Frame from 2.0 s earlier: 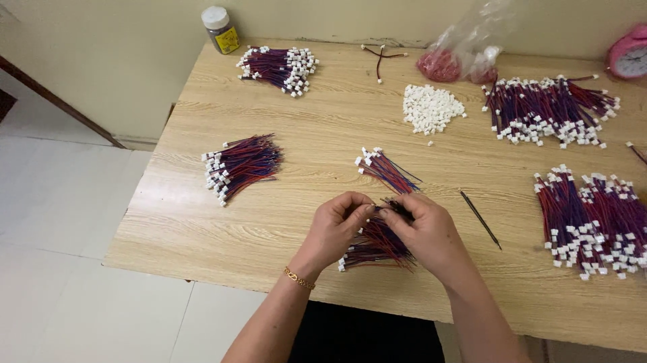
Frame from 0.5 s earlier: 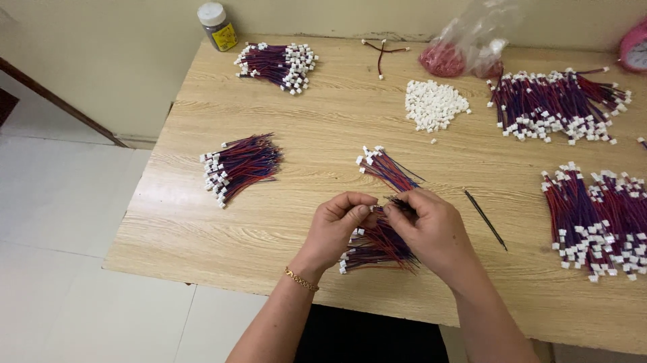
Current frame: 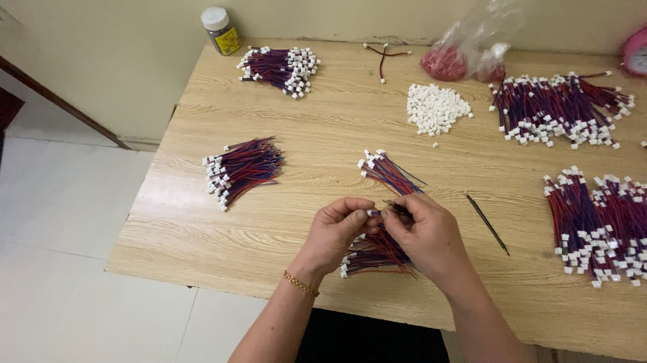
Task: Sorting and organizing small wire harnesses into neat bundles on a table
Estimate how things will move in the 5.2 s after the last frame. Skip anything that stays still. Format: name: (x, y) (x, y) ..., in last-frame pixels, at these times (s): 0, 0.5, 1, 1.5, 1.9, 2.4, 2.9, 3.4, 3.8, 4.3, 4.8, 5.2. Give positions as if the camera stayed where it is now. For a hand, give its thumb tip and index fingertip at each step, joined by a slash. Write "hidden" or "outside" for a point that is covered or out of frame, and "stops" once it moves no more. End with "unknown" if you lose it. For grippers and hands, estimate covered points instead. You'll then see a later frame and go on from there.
bunch of black wires: (399, 211) (395, 214) (390, 209) (444, 174) (418, 189) (405, 200) (402, 201) (399, 208) (397, 205) (400, 204) (403, 190) (436, 175)
red and blue wire harness with white plug: hidden hidden hidden hidden (378, 176) (380, 196) (374, 203) (375, 206) (375, 206) (379, 207) (379, 202) (385, 201)
left hand: (364, 213)/(371, 205) (368, 213)/(373, 206) (369, 211)/(374, 203) (363, 190)/(362, 184) (368, 176)/(364, 171) (374, 194)/(377, 189) (368, 203)/(371, 192) (365, 206)/(370, 198) (366, 206)/(371, 198) (371, 209)/(374, 202) (362, 200)/(366, 194) (358, 176)/(358, 166)
right hand: (387, 212)/(391, 210) (379, 215)/(381, 210) (379, 210)/(380, 207) (441, 180)/(436, 178) (411, 191)/(406, 194) (392, 198)/(391, 197) (388, 203)/(390, 200) (383, 209)/(387, 206) (385, 206)/(389, 205) (386, 210)/(388, 207) (399, 191)/(393, 198) (435, 177)/(428, 182)

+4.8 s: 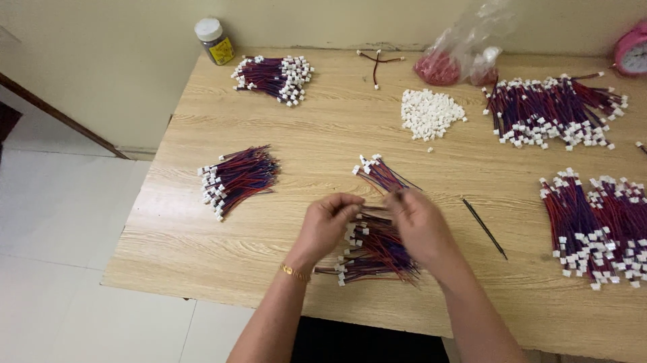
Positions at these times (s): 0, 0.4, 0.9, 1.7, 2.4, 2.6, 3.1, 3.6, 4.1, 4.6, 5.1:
bunch of black wires: (397, 197) (430, 181) (414, 196) (389, 220) (388, 219) (386, 220) (413, 189) (412, 188) (390, 200) (381, 212) (390, 203)
red and blue wire harness with white plug: hidden (375, 185) (374, 190) (363, 219) (369, 221) (370, 224) (376, 209) hidden hidden hidden hidden
red and blue wire harness with white plug: hidden hidden hidden hidden hidden hidden hidden (381, 181) (377, 198) (373, 220) (373, 217)
left hand: (357, 207)/(361, 200) (354, 182)/(353, 173) (353, 182)/(353, 179) (355, 220)/(358, 212) (363, 224)/(368, 216) (363, 223)/(368, 215) (358, 207)/(364, 201) (369, 177)/(369, 171) (371, 198)/(373, 190) (371, 215)/(371, 212) (367, 211)/(369, 213)
right hand: (393, 198)/(388, 205) (429, 183)/(422, 188) (398, 199)/(399, 199) (374, 221)/(377, 218) (379, 223)/(383, 221) (378, 225)/(381, 222) (407, 196)/(398, 200) (413, 192)/(407, 194) (392, 205)/(386, 202) (383, 215)/(379, 218) (391, 207)/(384, 212)

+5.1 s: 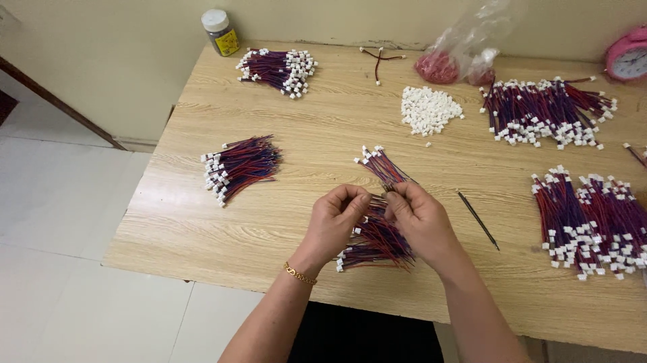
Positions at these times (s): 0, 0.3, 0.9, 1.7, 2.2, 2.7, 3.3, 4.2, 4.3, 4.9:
bunch of black wires: (390, 190) (396, 199) (393, 199) (391, 200) (385, 200) (380, 205) (427, 171) (401, 187) (398, 188) (393, 198)
red and blue wire harness with white plug: hidden hidden hidden hidden hidden hidden hidden (318, 147) (310, 154) (370, 199)
left hand: (368, 196)/(370, 199) (361, 197)/(369, 192) (362, 201)/(365, 194) (360, 203)/(364, 196) (360, 202)/(362, 196) (363, 206)/(365, 201) (353, 168)/(353, 157) (331, 141)/(331, 135) (318, 146)/(322, 140) (366, 201)/(367, 199)
right hand: (392, 193)/(385, 198) (382, 199)/(380, 195) (378, 198)/(380, 201) (377, 201)/(383, 204) (372, 204)/(379, 204) (368, 204)/(373, 204) (423, 173)/(414, 183) (395, 189)/(390, 196) (395, 188)/(391, 197) (381, 201)/(380, 203)

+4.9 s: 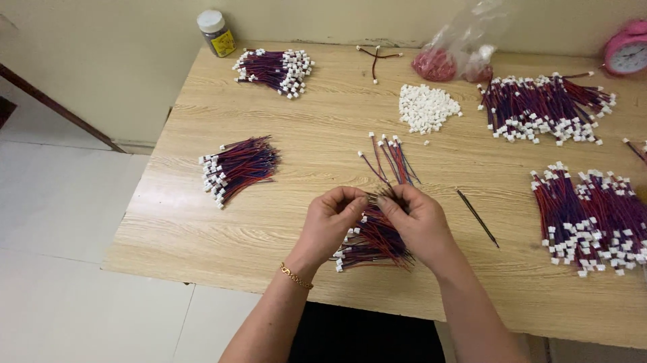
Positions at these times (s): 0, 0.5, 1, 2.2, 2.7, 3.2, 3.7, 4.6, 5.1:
bunch of black wires: (392, 198) (398, 203) (394, 203) (426, 180) (412, 191) (399, 203) (395, 206) (385, 195) (438, 169)
red and blue wire harness with white plug: (372, 168) (372, 168) (372, 168) (376, 173) (374, 175) (370, 201) (367, 202) (369, 198) hidden
left hand: (366, 201)/(367, 198) (361, 203)/(364, 197) (362, 205)/(366, 198) (360, 161)/(364, 151) (355, 172)/(358, 168) (363, 200)/(367, 194) (357, 198)/(364, 195) (366, 199)/(370, 198) (363, 137)/(378, 129)
right hand: (381, 201)/(379, 202) (380, 205)/(382, 207) (381, 207)/(385, 205) (418, 183)/(417, 181) (394, 190)/(395, 190) (384, 205)/(386, 203) (379, 208)/(380, 209) (373, 197)/(376, 199) (436, 177)/(432, 185)

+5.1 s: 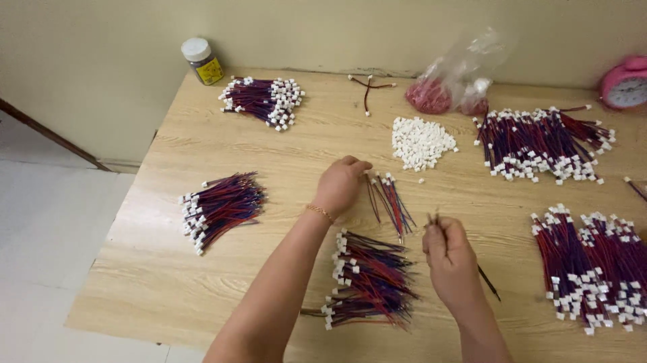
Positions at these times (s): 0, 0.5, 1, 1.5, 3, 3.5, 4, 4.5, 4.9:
bunch of black wires: (434, 220) (419, 238) (401, 256) (390, 267) (380, 263) (375, 249) (404, 226) (389, 239) (392, 267)
red and blue wire harness with white plug: (372, 198) (371, 205) (373, 250) (364, 261) (360, 257) (361, 249) hidden hidden hidden
red and blue wire harness with white plug: hidden hidden hidden hidden hidden hidden (388, 197) (368, 228) (368, 254)
left hand: (354, 175)/(370, 167) (348, 194)/(353, 194) (369, 253)/(372, 247) (352, 254)/(361, 249) (351, 248)/(356, 248) (358, 238)/(358, 237) (379, 182)/(375, 176) (358, 222)/(359, 213) (362, 250)/(364, 245)
right hand: (432, 229)/(428, 236) (408, 235)/(405, 235) (388, 254)/(384, 251) (376, 265)/(378, 261) (365, 265)/(369, 265) (368, 251)/(373, 255) (402, 231)/(398, 231) (384, 243)/(383, 240) (377, 264)/(374, 257)

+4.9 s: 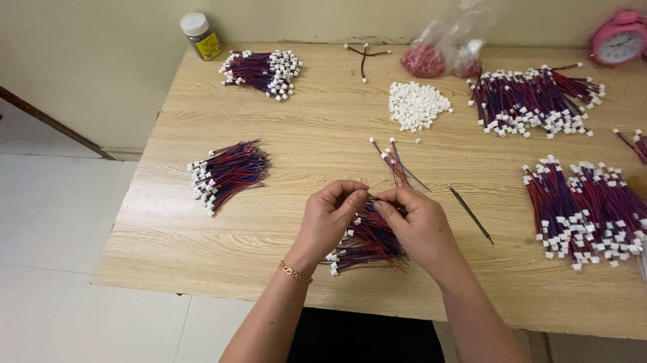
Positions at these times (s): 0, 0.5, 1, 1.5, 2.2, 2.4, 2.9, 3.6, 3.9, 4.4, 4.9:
bunch of black wires: (392, 206) (392, 207) (384, 208) (382, 206) (379, 208) (380, 203) (461, 184) (414, 194) (400, 203) (391, 207) (389, 206)
red and blue wire harness with white plug: hidden hidden (401, 187) (401, 187) (401, 187) (401, 187) (401, 187) (390, 188) (365, 201) (365, 208) (367, 206)
left hand: (364, 194)/(366, 191) (356, 202)/(362, 197) (353, 204)/(360, 199) (356, 203)/(363, 199) (358, 210)/(363, 206) (358, 205)/(363, 202) (369, 188)/(366, 179) (380, 179)/(379, 169) (359, 204)/(359, 190) (361, 209)/(362, 198) (362, 210)/(361, 198)
right hand: (378, 203)/(375, 198) (379, 206)/(376, 205) (371, 208)/(372, 208) (371, 207)/(375, 205) (369, 211)/(370, 210) (370, 203)/(369, 204) (455, 180)/(443, 184) (407, 193)/(405, 193) (385, 205)/(387, 200) (378, 207)/(377, 208) (377, 207)/(379, 209)

